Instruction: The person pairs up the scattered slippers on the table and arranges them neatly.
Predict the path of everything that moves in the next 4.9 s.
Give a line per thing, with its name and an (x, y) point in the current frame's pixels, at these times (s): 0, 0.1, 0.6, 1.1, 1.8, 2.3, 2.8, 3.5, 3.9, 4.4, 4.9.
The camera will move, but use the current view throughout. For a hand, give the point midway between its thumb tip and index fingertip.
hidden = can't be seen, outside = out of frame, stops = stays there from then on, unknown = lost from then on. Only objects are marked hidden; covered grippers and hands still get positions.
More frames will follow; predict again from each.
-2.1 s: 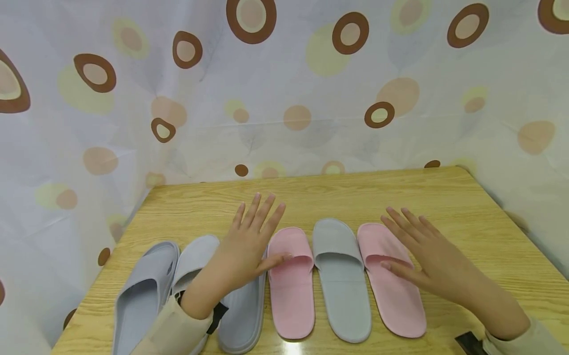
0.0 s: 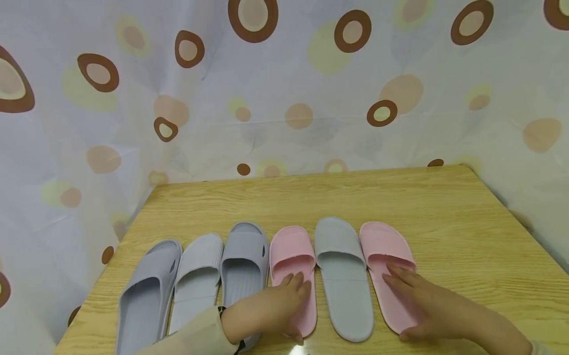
pink slipper: (293, 274) (294, 273) (293, 273) (293, 271) (292, 263) (291, 256) (291, 250) (292, 243) (291, 240) (292, 238) (293, 235)
pink slipper: (392, 276) (392, 276) (393, 276) (393, 273) (393, 265) (392, 258) (394, 251) (399, 237) (402, 226) (404, 217) (405, 210)
left hand: (311, 307) (311, 306) (311, 305) (310, 301) (307, 289) (308, 280) (308, 274) (307, 265) (307, 262) stops
right hand: (393, 300) (393, 300) (394, 299) (393, 297) (395, 291) (394, 284) (396, 275) (400, 259) (403, 246) (407, 236) (407, 228)

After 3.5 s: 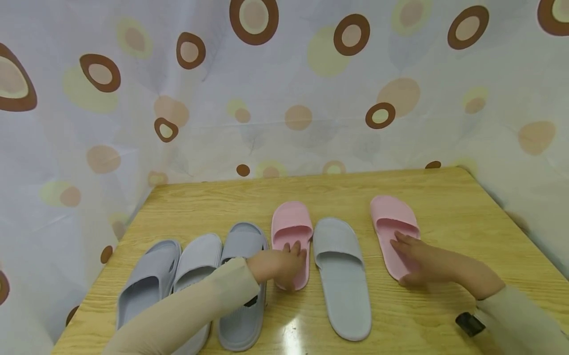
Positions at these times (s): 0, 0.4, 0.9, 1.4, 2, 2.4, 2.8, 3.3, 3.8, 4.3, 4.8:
pink slipper: (291, 243) (291, 239) (291, 237) (292, 235) (293, 233) (294, 231) (295, 226) (299, 219) (303, 214) (306, 209) (311, 204)
pink slipper: (397, 238) (400, 226) (402, 218) (402, 211) (402, 204) (402, 202) stops
left hand: (306, 266) (306, 262) (305, 259) (304, 258) (305, 255) (304, 251) (305, 246) (305, 236) (306, 228) (310, 226) (311, 222)
right hand: (398, 259) (401, 247) (405, 237) (405, 229) (406, 222) stops

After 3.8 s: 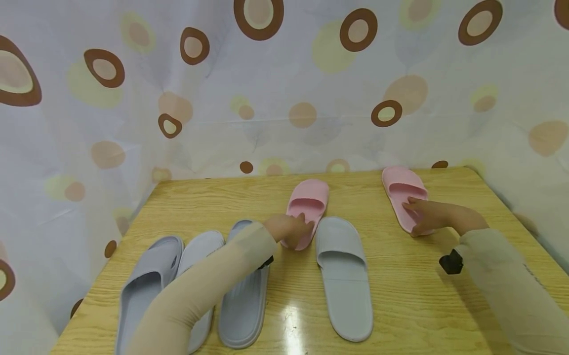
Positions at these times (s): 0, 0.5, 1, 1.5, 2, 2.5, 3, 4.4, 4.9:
pink slipper: (306, 213) (310, 207) (314, 203) (318, 200) (320, 199) (320, 199) (320, 199) (321, 198) (325, 196)
light gray slipper: (344, 277) (344, 277) (344, 277) (344, 277) (344, 277) (344, 280) (336, 285) (324, 292) (324, 292)
left hand: (309, 227) (313, 225) (314, 221) (315, 218) (316, 216) (316, 217) (317, 216) (320, 213) (326, 208)
right hand: (409, 217) (410, 218) (409, 219) (404, 218) (370, 240) (359, 250) (353, 256) (404, 218) (406, 220)

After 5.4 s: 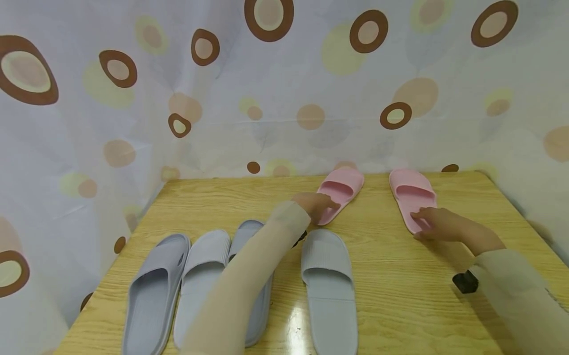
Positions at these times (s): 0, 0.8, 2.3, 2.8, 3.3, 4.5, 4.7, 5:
pink slipper: (337, 195) (344, 195) (359, 202) (367, 204) (371, 205) (375, 203) stops
left hand: (340, 205) (349, 208) (362, 225) (377, 228) (382, 231) (385, 231) (384, 229) (381, 226)

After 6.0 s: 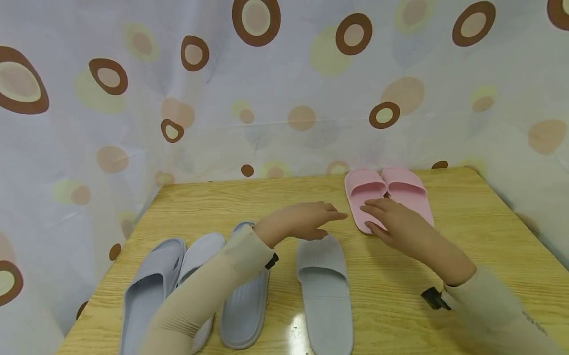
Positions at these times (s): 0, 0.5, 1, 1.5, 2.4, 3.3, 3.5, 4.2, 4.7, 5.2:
light gray slipper: (325, 293) (325, 293) (325, 293) (325, 293) (325, 293) (325, 293) (326, 293) (327, 284) (330, 277) (332, 266)
light gray slipper: (197, 291) (197, 291) (197, 291) (197, 291) (197, 291) (199, 290) (198, 289) (199, 286) (200, 282) (202, 277)
left hand: (342, 224) (313, 224) (285, 230) (254, 251) (224, 285) (220, 305) (220, 308) (220, 309) (221, 302) (223, 295)
right hand: (367, 216) (352, 226) (336, 252) (323, 288) (323, 316) (322, 324) (323, 322) (325, 313) (327, 307) (331, 298)

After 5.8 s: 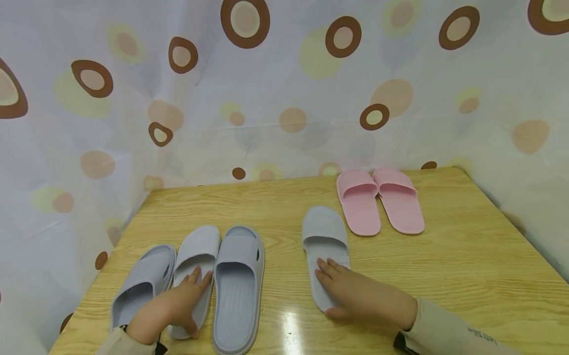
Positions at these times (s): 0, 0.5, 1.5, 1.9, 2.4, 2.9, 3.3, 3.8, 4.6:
light gray slipper: (327, 257) (327, 249) (327, 236) (327, 232) (325, 226) (323, 220) (323, 217) (322, 214) (323, 210)
light gray slipper: (194, 278) (195, 276) (197, 269) (198, 264) (199, 261) (200, 258) (201, 256) (202, 253) (204, 244)
left hand: (216, 297) (216, 294) (218, 285) (218, 281) unknown
right hand: (327, 288) (327, 279) (327, 267) (327, 261) (326, 254) (325, 247) (325, 243) (324, 239) (323, 234)

